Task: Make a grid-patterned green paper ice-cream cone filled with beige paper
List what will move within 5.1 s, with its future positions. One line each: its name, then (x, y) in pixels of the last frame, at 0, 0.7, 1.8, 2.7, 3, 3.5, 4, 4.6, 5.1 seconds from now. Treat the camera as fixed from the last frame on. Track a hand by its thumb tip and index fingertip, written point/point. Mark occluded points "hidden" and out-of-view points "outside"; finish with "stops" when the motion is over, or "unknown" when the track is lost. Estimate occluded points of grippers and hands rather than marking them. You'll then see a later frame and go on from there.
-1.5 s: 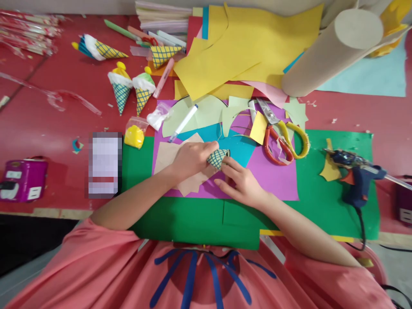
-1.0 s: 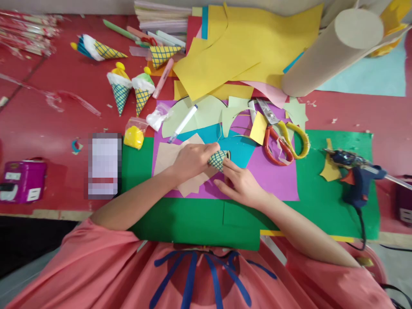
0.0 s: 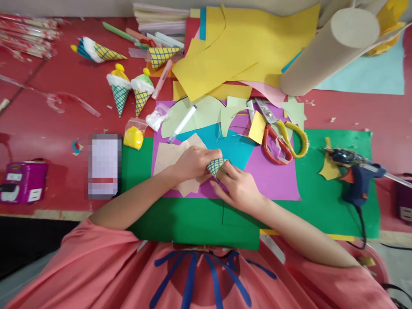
green grid-patterned paper cone: (216, 167) (218, 164) (215, 158) (217, 159) (217, 159) (218, 160) (218, 158) (217, 159) (200, 144)
left hand: (218, 161)/(214, 163) (217, 158)/(215, 158) (216, 153)/(212, 152) (214, 152)/(213, 151) (213, 152)/(214, 150) (216, 154)/(215, 153) (223, 159)/(215, 149) (216, 155)/(214, 153) (213, 142)/(206, 138)
right hand: (212, 183)/(210, 173) (211, 184)/(214, 176) (214, 183)/(213, 173) (213, 181)/(222, 186) (213, 184)/(218, 179) (211, 186)/(211, 174) (217, 179)/(220, 176) (213, 184)/(213, 174) (218, 175)/(209, 168)

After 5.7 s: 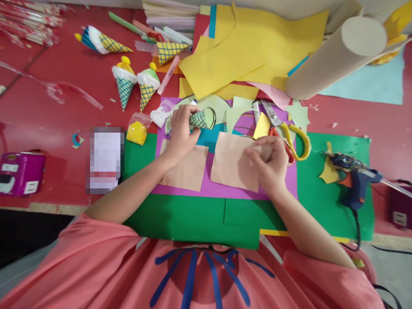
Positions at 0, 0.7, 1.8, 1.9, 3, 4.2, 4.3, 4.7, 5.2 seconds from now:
green grid-patterned paper cone: (201, 119) (201, 110) stops
beige tissue sheet: (236, 161) (230, 158) (223, 151) (223, 154) (222, 158) (220, 174) (221, 175) (235, 159) (225, 161)
left hand: (194, 125)/(198, 116) (226, 155)/(223, 150) (208, 147)/(206, 142) (208, 147)/(206, 144) (197, 145)/(205, 145) (219, 177)/(232, 152) (214, 173)/(233, 155) (197, 138)/(202, 128) (196, 131)/(196, 106)
right hand: (248, 149)/(253, 145) (249, 149)/(253, 133) (240, 151)/(236, 143) (240, 151)/(236, 144) (245, 154)/(236, 151) (225, 179)/(214, 169) (225, 180)/(214, 170) (248, 150)/(253, 157) (234, 167)/(222, 152)

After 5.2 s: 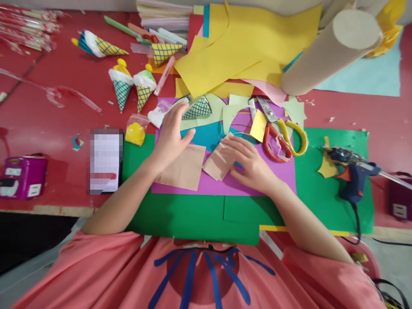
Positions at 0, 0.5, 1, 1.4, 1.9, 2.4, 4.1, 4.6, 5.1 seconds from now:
green grid-patterned paper cone: (198, 109) (200, 110) (207, 139) (212, 147) (212, 151) (214, 157) (204, 148) (208, 152) (209, 153)
beige tissue sheet: (220, 158) (219, 157) (228, 156) (222, 153) (220, 157) (219, 162) (214, 149) (214, 157) (215, 156)
left hand: (193, 130)/(192, 105) (198, 119)/(199, 103) (201, 146)/(211, 134) (206, 152)/(214, 140) (205, 155)/(214, 144) (212, 157)/(216, 150) (205, 157)/(209, 145) (212, 159)/(213, 149) (212, 158)/(214, 149)
right hand: (231, 164)/(219, 149) (229, 158)/(221, 156) (247, 152)/(241, 148) (232, 163)/(227, 156) (223, 173)/(213, 157) (217, 177)/(210, 164) (231, 165)/(226, 149) (219, 174)/(212, 152) (220, 171)/(216, 150)

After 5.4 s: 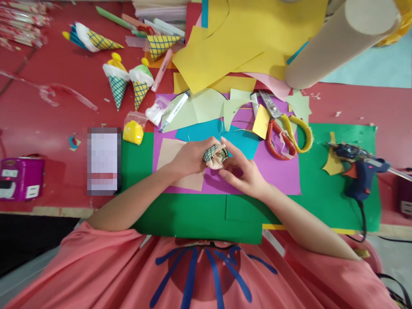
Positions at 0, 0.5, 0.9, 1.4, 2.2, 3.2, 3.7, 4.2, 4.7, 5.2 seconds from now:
green grid-patterned paper cone: (210, 154) (210, 154) (211, 154) (214, 155) (211, 152) (210, 153) (210, 154) (211, 155) (195, 130) (209, 140)
beige tissue sheet: (218, 157) (217, 158) (216, 159) (220, 156) hidden hidden hidden hidden (195, 131) hidden
beige tissue sheet: (180, 165) (180, 165) (180, 165) (180, 165) (180, 165) (180, 165) (180, 165) (180, 165) (188, 170) (237, 145)
left hand: (212, 160)/(215, 151) (214, 157)/(216, 150) (215, 160)/(215, 151) (211, 155)/(216, 149) (210, 153)/(214, 144) (212, 151)/(214, 145) (212, 153)/(214, 147) (211, 154)/(214, 147) (205, 131)/(197, 122) (206, 146)/(211, 131)
right hand: (221, 173)/(222, 140) (219, 174)/(211, 155) (214, 173)/(208, 155) (218, 169)/(217, 166) (223, 168)/(213, 159) (214, 178)/(208, 160) (216, 176)/(209, 161) (219, 174)/(211, 163) (203, 191)/(193, 176) (249, 143)/(254, 139)

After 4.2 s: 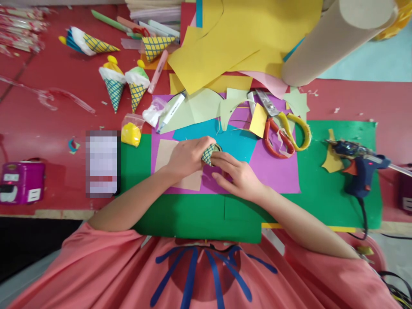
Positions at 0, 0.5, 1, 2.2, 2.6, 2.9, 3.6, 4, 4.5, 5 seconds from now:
green grid-patterned paper cone: (209, 154) (192, 130) (206, 140) (216, 156) (215, 153) (214, 150) (209, 148) (216, 157) (212, 149) (209, 147)
beige tissue sheet: (179, 166) (186, 170) (233, 144) (227, 153) (225, 157) (224, 159) (214, 152) (224, 157) (217, 149) (214, 146)
left hand: (209, 154)/(211, 146) (201, 131)/(193, 122) (204, 146)/(207, 131) (214, 159)/(220, 146) (214, 158)/(219, 144) (210, 157)/(218, 143) (211, 157)/(216, 138) (213, 162)/(221, 146) (210, 154)/(218, 140) (209, 150)/(214, 135)
right hand: (216, 174)/(208, 163) (201, 191)/(191, 176) (245, 142)/(250, 138) (224, 158)/(232, 133) (225, 160)/(230, 156) (225, 164)/(219, 157) (224, 168)/(215, 160) (231, 159)/(223, 160) (220, 168)/(212, 161) (218, 169)/(212, 155)

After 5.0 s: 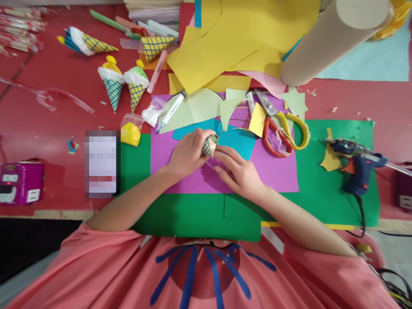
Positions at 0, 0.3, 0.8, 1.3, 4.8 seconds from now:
green grid-patterned paper cone: (209, 147) (207, 146) (205, 152) (205, 150) (179, 137)
beige tissue sheet: (213, 145) (212, 144) (209, 148) (210, 147) (194, 136)
beige paper roll: (335, 39) (335, 39) (335, 39) (335, 39) (273, 151)
left hand: (209, 149)/(213, 134) (212, 151)/(213, 135) (209, 151)/(210, 144) (207, 152)/(211, 138) unknown
right hand: (217, 168)/(211, 154) (219, 167)/(209, 154) (213, 175)/(201, 160) (214, 172)/(204, 157) (297, 144)/(277, 129)

